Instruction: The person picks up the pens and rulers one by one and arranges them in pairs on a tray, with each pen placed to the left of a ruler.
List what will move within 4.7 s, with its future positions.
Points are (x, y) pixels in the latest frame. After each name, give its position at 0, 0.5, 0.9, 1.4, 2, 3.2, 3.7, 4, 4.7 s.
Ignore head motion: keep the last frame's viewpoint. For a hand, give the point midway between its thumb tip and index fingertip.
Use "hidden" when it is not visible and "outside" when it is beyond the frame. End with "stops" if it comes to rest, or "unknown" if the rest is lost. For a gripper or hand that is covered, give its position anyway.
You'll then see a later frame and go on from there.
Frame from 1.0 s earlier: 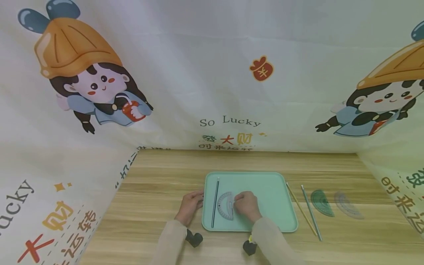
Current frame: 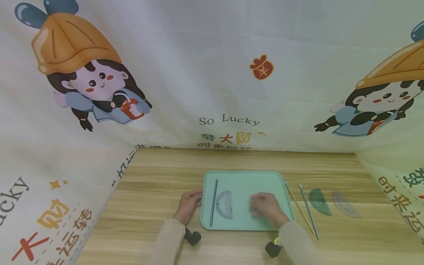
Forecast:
yellow pencil: (299, 208) (299, 208) (299, 208) (299, 208) (299, 208) (301, 210) (299, 207) (295, 203) (277, 202)
right hand: (244, 197) (258, 196) (276, 200) (291, 202) (294, 205) (291, 210) (287, 207) (283, 205) (266, 203)

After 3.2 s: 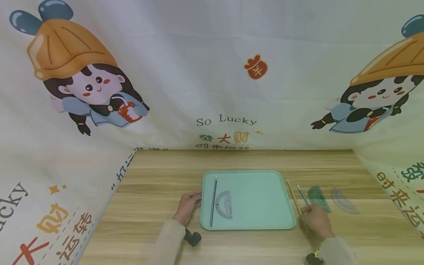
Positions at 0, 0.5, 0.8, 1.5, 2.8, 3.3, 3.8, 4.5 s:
yellow pencil: (297, 207) (295, 205) (290, 201) (273, 200) (246, 201) (241, 200) (240, 201) (238, 201)
right hand: (291, 208) (287, 205) (283, 203) (265, 202) (240, 202) (236, 202) stops

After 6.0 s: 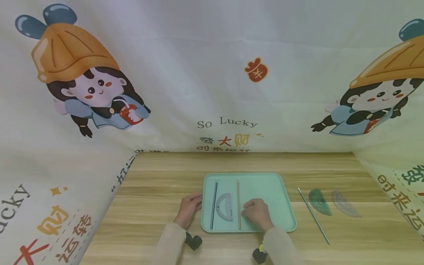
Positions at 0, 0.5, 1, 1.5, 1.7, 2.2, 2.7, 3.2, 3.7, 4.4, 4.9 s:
right hand: (237, 204) (243, 203) (253, 205) (264, 204) (268, 203) (277, 202) (293, 198) (306, 194) (308, 188) (305, 193) (303, 194)

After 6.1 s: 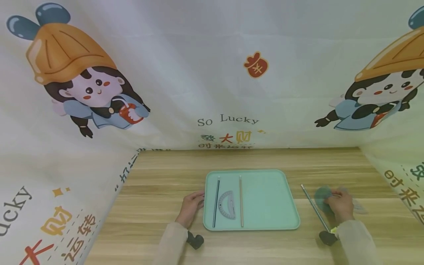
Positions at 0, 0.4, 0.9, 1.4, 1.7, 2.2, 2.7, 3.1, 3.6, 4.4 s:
green protractor: (322, 199) (319, 198) (312, 196) (296, 196) (290, 198) (278, 200) (267, 200) (262, 201) (257, 201) (253, 202)
right hand: (315, 191) (313, 189) (305, 186) (291, 187) (284, 189) (273, 191) (261, 193) (257, 192) (252, 192) (250, 193)

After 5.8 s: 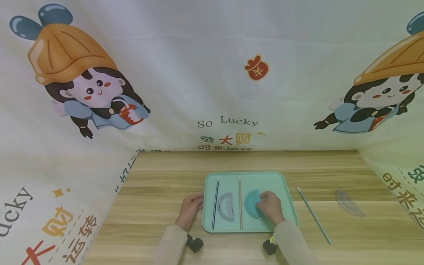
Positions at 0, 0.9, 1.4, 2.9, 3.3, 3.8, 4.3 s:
right hand: (252, 196) (253, 194) (259, 192) (299, 200) (302, 203) (300, 207) (299, 209)

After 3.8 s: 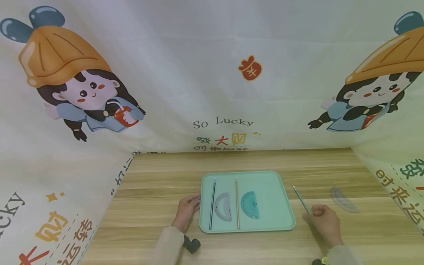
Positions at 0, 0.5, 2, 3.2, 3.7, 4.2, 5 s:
light blue pencil: (308, 211) (309, 212) (306, 215) (289, 205) (278, 205) (269, 204) (263, 204)
right hand: (297, 206) (296, 208) (294, 208) (278, 199) (269, 196) (261, 195) (257, 196)

